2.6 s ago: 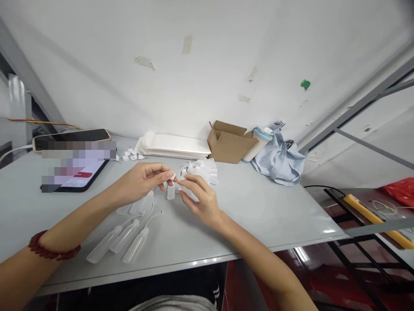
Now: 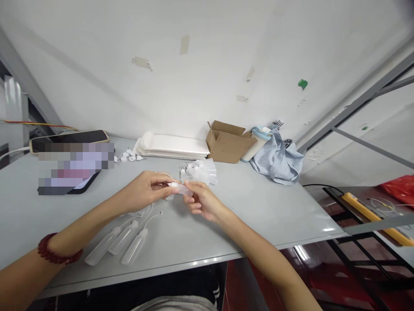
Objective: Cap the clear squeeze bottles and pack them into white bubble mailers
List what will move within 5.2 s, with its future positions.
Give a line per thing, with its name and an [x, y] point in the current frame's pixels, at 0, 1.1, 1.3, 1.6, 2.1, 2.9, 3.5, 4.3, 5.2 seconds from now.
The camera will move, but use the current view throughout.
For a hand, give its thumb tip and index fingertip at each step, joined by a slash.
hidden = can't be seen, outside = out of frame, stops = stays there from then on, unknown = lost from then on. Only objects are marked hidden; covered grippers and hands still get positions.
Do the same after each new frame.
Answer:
left hand: [180, 188]/[177, 194] [179, 178]/[161, 193] [180, 181]/[161, 196] [180, 186]/[169, 198] [180, 183]/[166, 201] [181, 194]/[173, 197] [178, 191]/[175, 198] [132, 160]/[141, 157] [143, 167]/[141, 170]
right hand: [182, 181]/[188, 191] [181, 187]/[179, 186] [182, 187]/[180, 184] [184, 183]/[185, 189] [183, 182]/[187, 190] [183, 185]/[193, 190] [183, 184]/[191, 187] [196, 176]/[191, 170] [141, 274]/[126, 250]

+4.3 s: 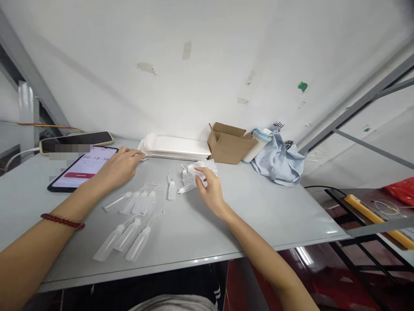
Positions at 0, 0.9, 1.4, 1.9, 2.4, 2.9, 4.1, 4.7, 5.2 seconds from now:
clear squeeze bottle: [138, 244] [137, 244] [154, 230] [168, 217] [177, 197] [181, 191] [180, 188] [179, 191] [178, 191]
small white bottle cap: hidden hidden hidden [160, 164] [171, 169] [178, 178] stops
left hand: [135, 161]/[144, 158] [146, 167]/[144, 170] [160, 162]/[159, 164] [163, 162]/[163, 162] [173, 165]/[174, 170] [179, 174]/[181, 177] [179, 173]/[183, 176] [178, 176]/[184, 173] [179, 178]/[184, 173]
right hand: [197, 176]/[192, 170] [144, 270]/[130, 247] [145, 251]/[150, 235] [157, 230]/[161, 223] [174, 205]/[171, 204] [179, 194]/[181, 196] [182, 189]/[188, 188] [180, 192]/[187, 191] [180, 192]/[186, 191]

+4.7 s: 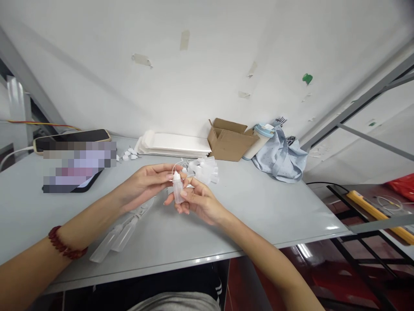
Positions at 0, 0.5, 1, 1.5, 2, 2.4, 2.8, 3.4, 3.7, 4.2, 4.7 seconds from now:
clear squeeze bottle: [179, 190] [178, 190] [180, 187] [181, 189] [182, 188] [181, 189] [187, 190] [185, 185] stops
left hand: [177, 174]/[183, 171] [178, 176]/[183, 172] [180, 176]/[179, 179] [179, 180]/[181, 180] [183, 178]/[164, 192] [182, 178]/[164, 194] [182, 182]/[177, 195] [182, 179]/[173, 192] [183, 181]/[175, 195] [182, 179]/[169, 195] [184, 182]/[175, 197]
right hand: [180, 192]/[187, 190] [179, 192]/[186, 190] [174, 194]/[186, 184] [179, 191]/[180, 190] [176, 191]/[179, 188] [182, 186]/[182, 191] [187, 178]/[182, 196] [181, 187]/[180, 187] [186, 180]/[185, 193] [179, 188]/[181, 188] [183, 185]/[184, 196]

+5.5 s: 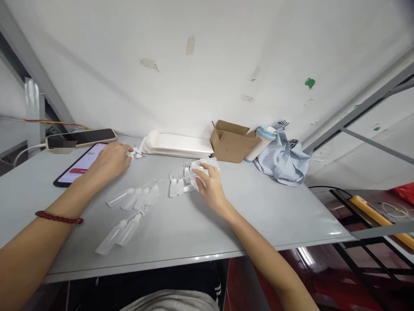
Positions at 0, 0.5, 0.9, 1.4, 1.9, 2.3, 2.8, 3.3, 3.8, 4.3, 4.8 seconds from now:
clear squeeze bottle: [195, 183] [194, 191] [193, 198] [193, 198] [193, 198] hidden hidden hidden hidden hidden hidden
clear squeeze bottle: [173, 187] [173, 187] [173, 187] [173, 187] [168, 184] [171, 180] [177, 177] [181, 177] stops
small white bottle cap: hidden hidden hidden [156, 169] [159, 169] [161, 163] [171, 171] [173, 175] [174, 174] [175, 174] hidden
left hand: [128, 155]/[130, 151] [136, 162]/[138, 162] [145, 167]/[148, 166] [156, 169]/[158, 168] [158, 169]/[160, 170] [163, 163]/[161, 163] [173, 170]/[173, 173] [175, 175]/[174, 177] [176, 170]/[174, 178] [178, 172]/[177, 176] [177, 173]/[175, 180]
right hand: [199, 177]/[191, 170] [166, 213]/[159, 211] [160, 218]/[149, 206] [157, 217]/[149, 203] [163, 212]/[156, 202] [174, 195]/[167, 190] [185, 188]/[176, 187] [191, 186]/[177, 187] [190, 184]/[181, 185] stops

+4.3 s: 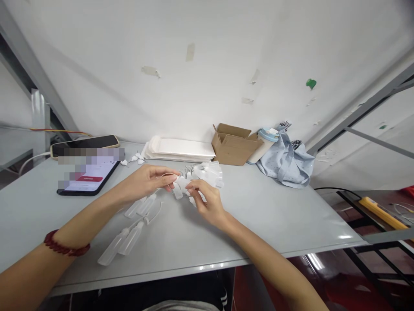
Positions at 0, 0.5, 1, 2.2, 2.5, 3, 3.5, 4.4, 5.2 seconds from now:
clear squeeze bottle: [184, 185] [184, 184] [183, 185] [186, 187] [189, 188] [193, 195] [198, 206] stops
small white bottle cap: [177, 180] hidden hidden hidden hidden [185, 193] [191, 200] stops
left hand: [179, 178]/[179, 182] [179, 179]/[177, 186] [181, 181]/[174, 192] [186, 183]/[175, 199] [187, 183]/[176, 200] [187, 195]/[181, 202] [150, 165]/[152, 162] [145, 172]/[149, 172] [153, 166]/[154, 166]
right hand: [192, 190]/[184, 190] [192, 190]/[185, 191] [192, 191]/[185, 192] [190, 191]/[187, 184] [191, 187]/[190, 188] [188, 185]/[198, 194] [194, 177]/[199, 182] [186, 193]/[184, 193] [103, 275]/[148, 223]

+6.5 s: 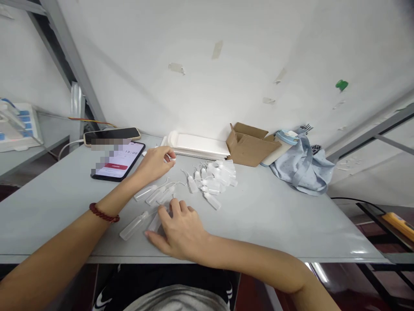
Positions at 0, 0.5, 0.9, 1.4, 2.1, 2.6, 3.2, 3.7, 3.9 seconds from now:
clear squeeze bottle: [155, 224] [157, 224] [159, 223] [161, 230] [164, 230] [170, 216] [188, 180] [191, 175] [191, 173]
small white bottle cap: [174, 160] [174, 160] [174, 160] [174, 161] [174, 161] [176, 161] [190, 163] [189, 162] [188, 159]
left hand: [173, 161]/[173, 160] [173, 161]/[173, 161] [173, 162]/[174, 160] [174, 162]/[174, 161] [174, 162]/[175, 161] [179, 163]/[177, 162] [191, 165]/[188, 161] [189, 164]/[187, 160] [188, 162]/[188, 156]
right hand: [144, 236]/[160, 212] [146, 237]/[162, 216] [148, 234]/[166, 217] [147, 254]/[160, 213] [153, 251]/[166, 220] [162, 234]/[167, 199] [183, 188]/[185, 165] [187, 184]/[186, 169] [189, 182]/[187, 168]

